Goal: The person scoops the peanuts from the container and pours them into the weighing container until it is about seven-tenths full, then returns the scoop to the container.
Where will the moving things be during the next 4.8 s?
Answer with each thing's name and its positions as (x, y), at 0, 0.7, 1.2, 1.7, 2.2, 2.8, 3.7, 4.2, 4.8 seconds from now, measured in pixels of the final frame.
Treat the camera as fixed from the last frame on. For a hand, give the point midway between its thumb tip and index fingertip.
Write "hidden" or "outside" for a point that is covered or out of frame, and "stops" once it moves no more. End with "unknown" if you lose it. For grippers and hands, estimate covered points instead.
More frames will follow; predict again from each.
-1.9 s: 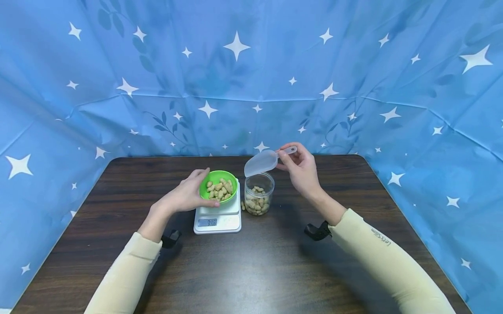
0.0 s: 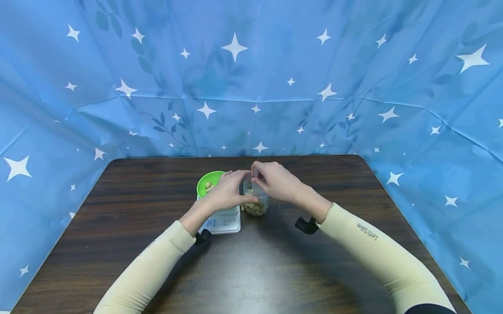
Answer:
translucent plastic scoop: (258, 187) (253, 188) (251, 188) (251, 186) (258, 177) (262, 176) (266, 175) (268, 174) (270, 173)
right hand: (256, 180) (253, 179) (251, 179) (254, 174) (270, 165) (278, 164) (284, 165) (287, 164) (289, 164)

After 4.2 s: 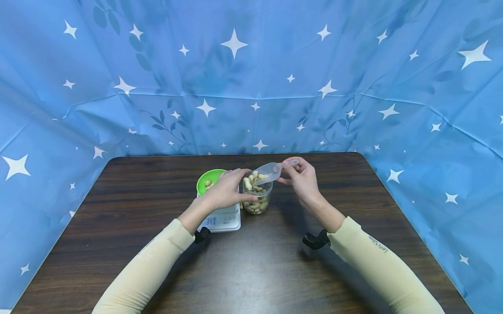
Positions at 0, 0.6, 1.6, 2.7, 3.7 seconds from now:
translucent plastic scoop: (268, 172) (270, 171) (266, 166) (251, 165) (243, 164)
scoopful of peanuts: (253, 179) (254, 177) (251, 170) (234, 170) (220, 186)
left hand: (258, 184) (258, 184) (248, 178) (217, 183) (216, 186)
right hand: (287, 162) (289, 162) (287, 157) (269, 155) (261, 152)

